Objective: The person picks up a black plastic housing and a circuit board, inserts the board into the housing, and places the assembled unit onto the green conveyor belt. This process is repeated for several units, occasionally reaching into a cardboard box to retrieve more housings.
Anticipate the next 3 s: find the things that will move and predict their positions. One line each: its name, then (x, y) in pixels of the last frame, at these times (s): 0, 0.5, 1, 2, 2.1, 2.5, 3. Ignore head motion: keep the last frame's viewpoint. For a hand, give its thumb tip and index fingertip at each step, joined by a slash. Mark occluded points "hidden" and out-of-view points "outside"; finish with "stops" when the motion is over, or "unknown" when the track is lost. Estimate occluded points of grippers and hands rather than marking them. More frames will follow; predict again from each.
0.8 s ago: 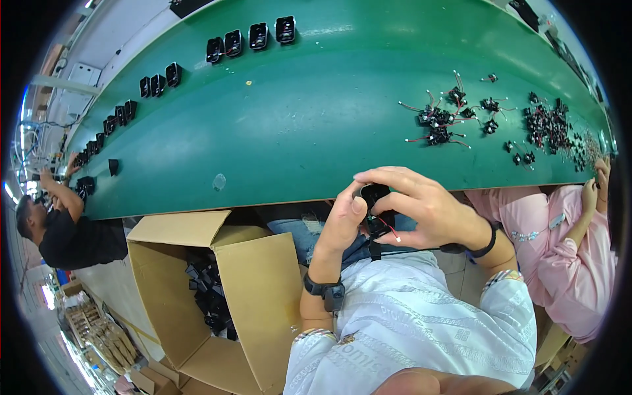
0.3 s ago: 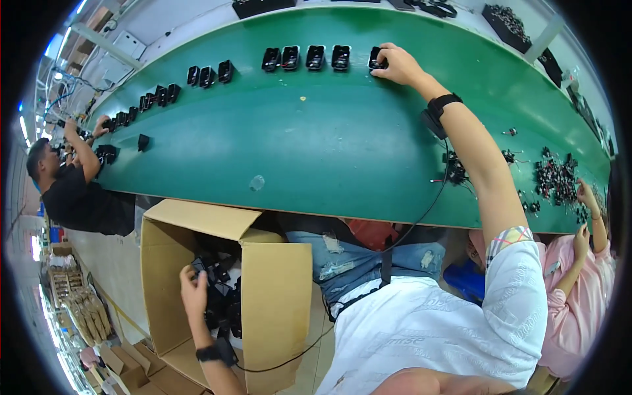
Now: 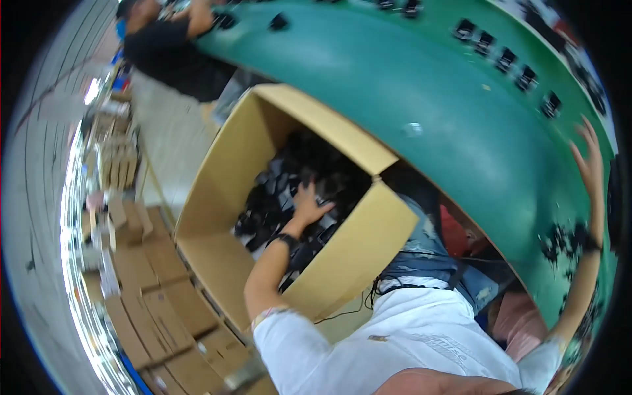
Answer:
bunch of black plastic housings: hidden (323, 184) (274, 127) (505, 146) stops
left hand: (330, 203)/(310, 176) (333, 194)/(317, 174) (298, 123)/(280, 103) (514, 244)/(534, 204) (511, 243)/(532, 209) (511, 240)/(533, 206) (514, 249)/(533, 209)
right hand: (579, 148)/(581, 129) (555, 256)/(559, 233) (550, 271)/(560, 256) (549, 255)/(558, 250) (550, 255)/(558, 250) (568, 269)/(575, 265) (551, 264)/(556, 260)

